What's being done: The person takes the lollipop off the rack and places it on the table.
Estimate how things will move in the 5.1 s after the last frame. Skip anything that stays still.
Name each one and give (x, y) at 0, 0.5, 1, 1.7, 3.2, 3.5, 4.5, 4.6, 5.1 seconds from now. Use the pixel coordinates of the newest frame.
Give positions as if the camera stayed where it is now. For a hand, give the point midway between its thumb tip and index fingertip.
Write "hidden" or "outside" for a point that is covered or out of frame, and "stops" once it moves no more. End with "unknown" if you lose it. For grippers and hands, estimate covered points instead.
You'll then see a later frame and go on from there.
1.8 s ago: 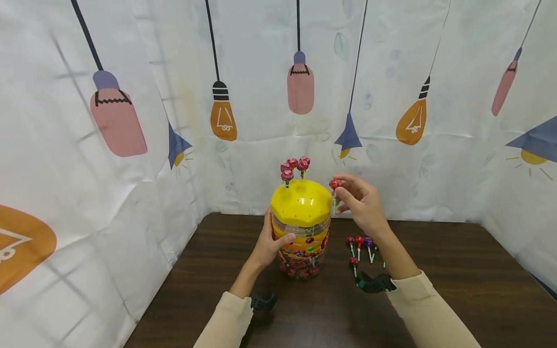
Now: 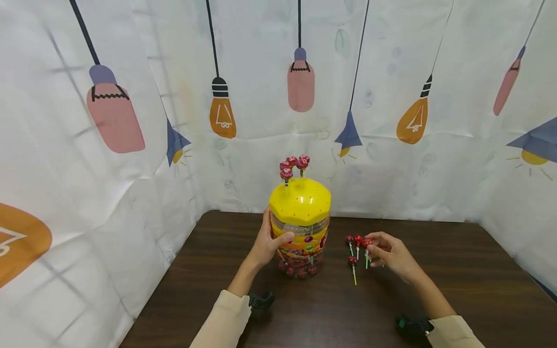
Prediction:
red lollipop with green stick: (367, 246) (366, 258) (364, 261) (361, 264) stops
right hand: (360, 245) (359, 256) (356, 260) (355, 261) (319, 175) (305, 159) (296, 159) (296, 158) (305, 150)

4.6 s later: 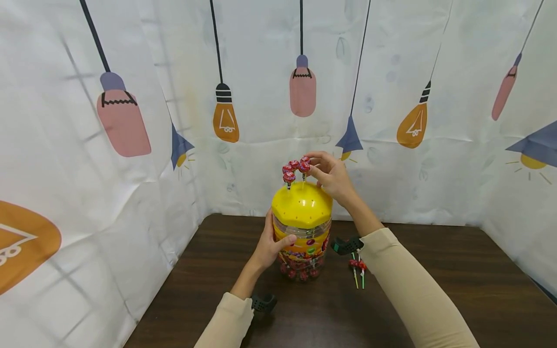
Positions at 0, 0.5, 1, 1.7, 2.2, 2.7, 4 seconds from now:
pink lollipop with yellow stick: (306, 161) (315, 158) (329, 168) (350, 195) (366, 222) (373, 240) (375, 261)
right hand: (298, 161) (307, 154) (321, 164) (343, 192) (360, 221) (367, 239) (368, 262)

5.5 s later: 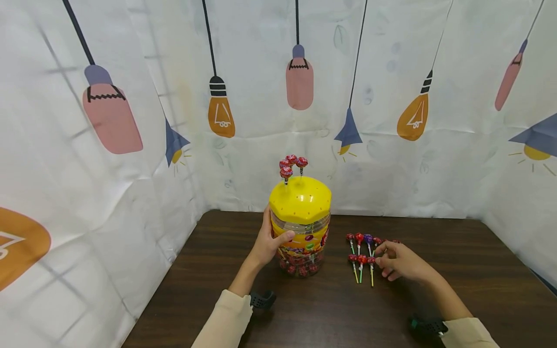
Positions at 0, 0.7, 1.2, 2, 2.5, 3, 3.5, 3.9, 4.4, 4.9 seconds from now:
pink lollipop with yellow stick: (301, 166) (301, 166) (301, 166) (301, 166) (304, 161) (314, 164) (332, 172) (345, 183) (361, 209) (374, 226)
right hand: (369, 260) (341, 207) (300, 164) (290, 162) (294, 157) (304, 159) (320, 168) (334, 180) (353, 206) (366, 225)

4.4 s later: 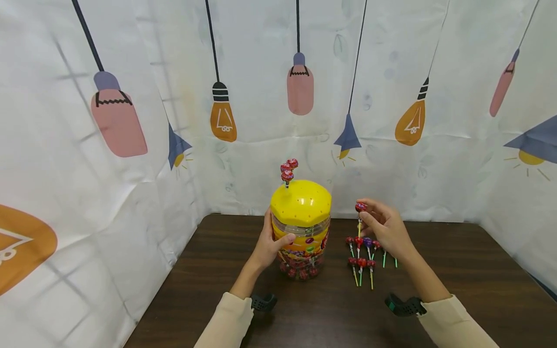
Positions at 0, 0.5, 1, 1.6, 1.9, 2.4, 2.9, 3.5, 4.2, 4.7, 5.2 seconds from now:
pink lollipop with yellow stick: (360, 212) (373, 229) (381, 240) (384, 251) (384, 258) (384, 265) (384, 268) stops
right hand: (352, 209) (365, 227) (374, 239) (377, 251) (376, 257) (375, 266) (375, 269) (379, 267) (359, 216) (304, 178) (281, 173)

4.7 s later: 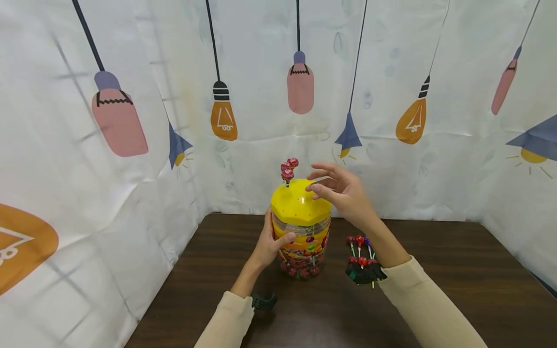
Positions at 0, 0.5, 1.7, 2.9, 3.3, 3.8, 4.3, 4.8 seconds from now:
pink lollipop with pale yellow stick: (287, 178) (286, 176) (303, 180) (362, 223) (377, 240) (390, 251) (395, 261) (394, 266)
right hand: (304, 177) (281, 172) (296, 174) (356, 219) (372, 236) (385, 248) (390, 259) (389, 264)

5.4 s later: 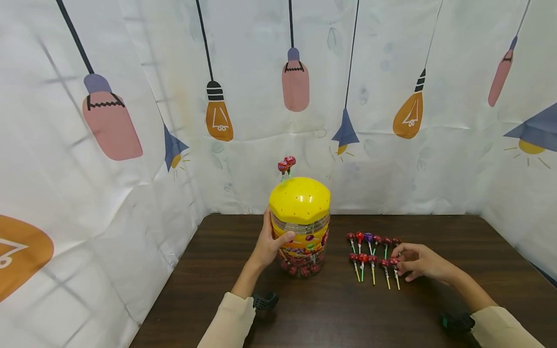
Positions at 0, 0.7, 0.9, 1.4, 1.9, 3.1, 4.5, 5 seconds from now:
pink lollipop with green stick: (290, 164) (290, 164) (290, 164) (290, 164) (290, 164) (289, 164) (308, 162) (319, 173)
right hand: (391, 264) (389, 264) (389, 265) (381, 239) (342, 200) (282, 159) (303, 157) (314, 168)

